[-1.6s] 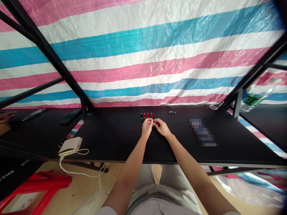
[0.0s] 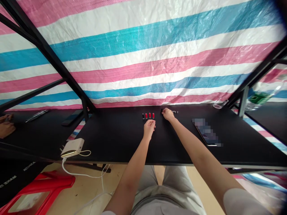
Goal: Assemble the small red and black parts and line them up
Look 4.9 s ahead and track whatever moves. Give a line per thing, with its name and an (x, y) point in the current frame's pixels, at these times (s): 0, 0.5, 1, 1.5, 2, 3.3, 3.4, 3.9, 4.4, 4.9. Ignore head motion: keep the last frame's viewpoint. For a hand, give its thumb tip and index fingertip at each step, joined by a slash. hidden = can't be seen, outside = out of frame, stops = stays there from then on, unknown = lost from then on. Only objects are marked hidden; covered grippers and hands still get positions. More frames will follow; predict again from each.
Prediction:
red tube part: (153, 115) (153, 115) (153, 115) (154, 115) (154, 115) (157, 122) (157, 122) (156, 121) (159, 120) (162, 114)
clear plastic barrel: (153, 118) (153, 118) hidden hidden hidden (162, 124) (162, 124) (161, 124) (169, 118) (167, 113)
left hand: (155, 121)/(156, 122) (156, 123)/(157, 123) (154, 122)/(154, 119) (156, 121)/(153, 109) (155, 116)/(157, 116) (154, 121)/(156, 119) (154, 121)/(156, 120) (160, 123)/(159, 122) (161, 121)/(160, 121) (163, 115)/(163, 114)
right hand: (163, 113)/(163, 112) (163, 114)/(164, 111) (168, 120)/(168, 118) (168, 120)/(167, 118) (168, 120)/(167, 118) (162, 124)/(162, 124) (162, 124)/(162, 123) (163, 126)/(162, 125) (169, 121)/(169, 120) (167, 115)/(166, 115)

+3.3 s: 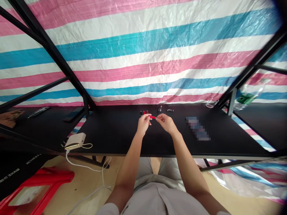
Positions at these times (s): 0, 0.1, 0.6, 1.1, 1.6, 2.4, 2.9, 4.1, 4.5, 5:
red tube part: (152, 118) (153, 118) (152, 117) (154, 116) (158, 111) stops
red tube part: (148, 112) (148, 112) (148, 112) (148, 112) (148, 112) (148, 112) hidden (154, 117) (152, 118) (151, 117)
clear plastic barrel: (157, 119) (157, 119) (156, 119) (163, 115) (163, 111) stops
clear plastic barrel: (147, 115) (147, 115) (147, 115) (147, 115) (147, 115) (147, 115) hidden (158, 118) (155, 119) (155, 118)
left hand: (150, 117)/(152, 115) (150, 117)/(152, 116) (155, 118)/(154, 118) (156, 118)/(155, 117) (158, 112)/(159, 112) (159, 111)/(157, 111) (153, 115)/(148, 108) (151, 117)/(152, 116) (150, 115)/(149, 117) (153, 118)/(152, 118)
right hand: (156, 119)/(157, 119) (157, 119)/(157, 119) (158, 121)/(157, 120) (164, 117)/(164, 117) (162, 113)/(162, 112) (161, 112)/(161, 111) (162, 116)/(161, 117) (159, 116)/(157, 121) (156, 119)/(155, 119) (155, 120)/(154, 119)

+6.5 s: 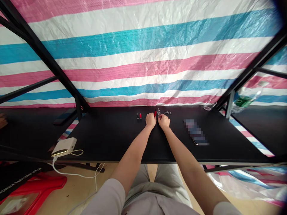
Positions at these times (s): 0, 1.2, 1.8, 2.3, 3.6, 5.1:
red tube part: (140, 116) (140, 116) (145, 118) (150, 121) (146, 122) (155, 116)
clear plastic barrel: (141, 119) hidden hidden (154, 121) (150, 124) (160, 117)
left hand: (155, 117)/(155, 117) (146, 121)/(143, 113) (141, 118)/(141, 113) (147, 120)/(148, 121) (148, 123)/(148, 123) (155, 118)/(154, 118)
right hand: (159, 118)/(159, 117) (154, 121)/(154, 121) (153, 123)/(153, 123) (154, 123)/(153, 120) (150, 126)/(150, 125) (160, 118)/(159, 118)

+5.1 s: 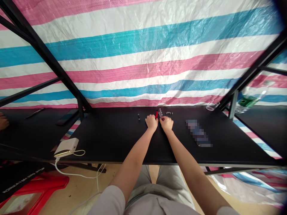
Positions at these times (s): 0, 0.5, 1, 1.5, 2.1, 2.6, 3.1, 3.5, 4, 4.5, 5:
black tube part: (139, 116) (139, 116) (137, 117) (143, 120) (146, 121) (145, 121) (146, 121) (148, 122) (154, 119) (155, 120) hidden
clear plastic barrel: (139, 119) (139, 119) (143, 121) (147, 122) (149, 123) (149, 123) (150, 123) (152, 122) (161, 120) stops
left hand: (157, 119)/(156, 119) (149, 123)/(148, 120) (143, 120)/(135, 115) (145, 120)/(145, 119) (147, 121)/(146, 120) (145, 120)/(144, 120) (147, 121)/(146, 120) (149, 122)/(148, 121) (155, 121)/(155, 120) (157, 122)/(155, 121) (157, 123)/(157, 117)
right hand: (161, 119)/(161, 119) (157, 117)/(158, 119) (153, 122)/(153, 123) (151, 124)/(151, 123) (151, 124)/(150, 124) (151, 124)/(150, 124) (151, 125)/(150, 124) (156, 125)/(156, 125) (162, 120)/(161, 121) stops

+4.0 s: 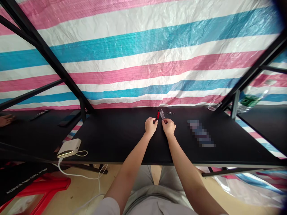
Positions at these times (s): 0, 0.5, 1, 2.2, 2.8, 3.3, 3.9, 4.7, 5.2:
clear plastic barrel: (163, 120) (163, 120) (163, 120) (159, 121) (159, 119) (157, 118) (156, 118) (155, 120) (155, 121)
left hand: (157, 121)/(157, 120) (159, 122)/(157, 121) (158, 123)/(159, 117) (152, 120)/(151, 119) (152, 119)/(151, 119) (150, 118)/(149, 118) (152, 119)/(149, 114) (150, 118)/(151, 117) (154, 120)/(154, 119)
right hand: (164, 120)/(163, 121) (163, 121)/(163, 122) (163, 121)/(163, 122) (160, 122)/(160, 123) (161, 120)/(161, 119) (161, 120)/(161, 119) (159, 120)/(159, 119) (157, 122)/(156, 124) (156, 122)/(155, 125)

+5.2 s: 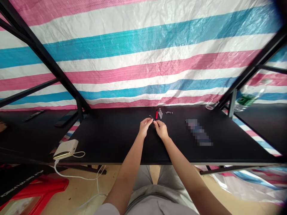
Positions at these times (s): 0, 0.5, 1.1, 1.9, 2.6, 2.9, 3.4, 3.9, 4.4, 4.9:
red tube part: (157, 118) (157, 118) (157, 118) (153, 118) (151, 119) (145, 120) (146, 120) (146, 119) (146, 118) (149, 119)
black tube part: (151, 118) (145, 117) (137, 116) stops
clear plastic barrel: (161, 117) (161, 117) (161, 117) (161, 117) (161, 117) (161, 117) (152, 119) stops
clear plastic barrel: (154, 121) hidden hidden (137, 119) stops
left hand: (153, 120)/(152, 119) (149, 118)/(148, 118) (138, 119)/(138, 120) (157, 122)/(158, 114) (150, 120)/(150, 118) (145, 120)/(144, 120) (144, 120)/(144, 119) (144, 120)/(144, 119) (145, 120)/(144, 117) (147, 122)/(147, 116)
right hand: (155, 122)/(153, 124) (156, 122)/(155, 123) (156, 122)/(155, 123) (164, 119)/(163, 120) (158, 123)/(158, 120) (156, 122)/(157, 119) (155, 123)/(154, 122) (153, 124)/(151, 121) stops

